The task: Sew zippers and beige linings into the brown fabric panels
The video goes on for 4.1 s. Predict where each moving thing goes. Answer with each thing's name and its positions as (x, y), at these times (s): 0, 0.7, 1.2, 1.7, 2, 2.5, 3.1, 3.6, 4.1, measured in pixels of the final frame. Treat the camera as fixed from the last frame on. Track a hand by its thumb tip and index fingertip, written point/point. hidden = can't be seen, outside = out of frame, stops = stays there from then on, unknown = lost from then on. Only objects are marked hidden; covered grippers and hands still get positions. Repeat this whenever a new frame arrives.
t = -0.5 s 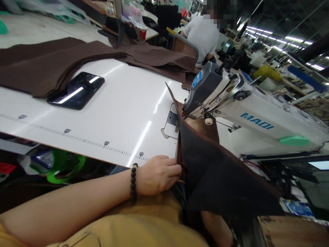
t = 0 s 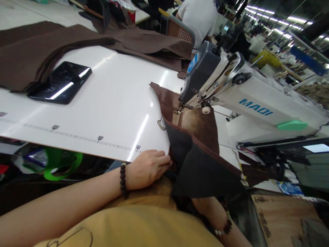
brown fabric panel with zipper: (195, 148) (172, 157) (176, 153) (180, 148) (179, 144) (178, 141) (177, 134) (179, 128) (180, 124)
left hand: (174, 164)/(166, 168) (170, 142)/(169, 144) (165, 174)/(172, 156) (170, 167)/(175, 158) (172, 165)/(176, 157) (171, 152)/(175, 145) (174, 136)/(177, 131) (175, 134)/(178, 128) (174, 136)/(179, 129)

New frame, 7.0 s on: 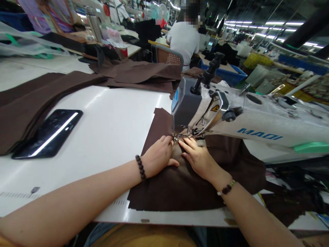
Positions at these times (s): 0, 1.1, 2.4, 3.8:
brown fabric panel with zipper: (193, 172) (189, 169) (188, 165) (132, 207)
left hand: (179, 167)/(172, 148) (179, 165)/(173, 141) (171, 165)/(171, 143) (167, 211)/(164, 186)
right hand: (184, 153)/(178, 142) (178, 154)/(178, 141) (206, 137)/(207, 134) (200, 224)/(195, 230)

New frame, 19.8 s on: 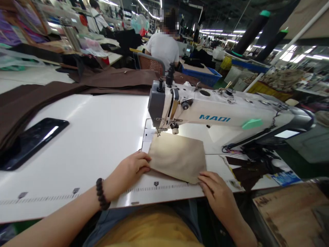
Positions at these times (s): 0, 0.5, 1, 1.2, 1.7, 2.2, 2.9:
beige lining piece: (177, 157) (176, 156) (182, 160) (183, 164) (183, 163) (175, 166) (173, 165)
left hand: (148, 165)/(149, 171) (147, 160)/(144, 167) (150, 160)/(157, 156) (158, 149)/(164, 145) (161, 153)/(161, 143) (156, 144)/(154, 137) (151, 206)/(159, 207)
right hand: (203, 181)/(198, 177) (198, 171)/(199, 178) (195, 182)/(179, 174) (171, 170)/(173, 168) (167, 160)/(161, 150) (159, 151)/(156, 141) (160, 168)/(151, 158)

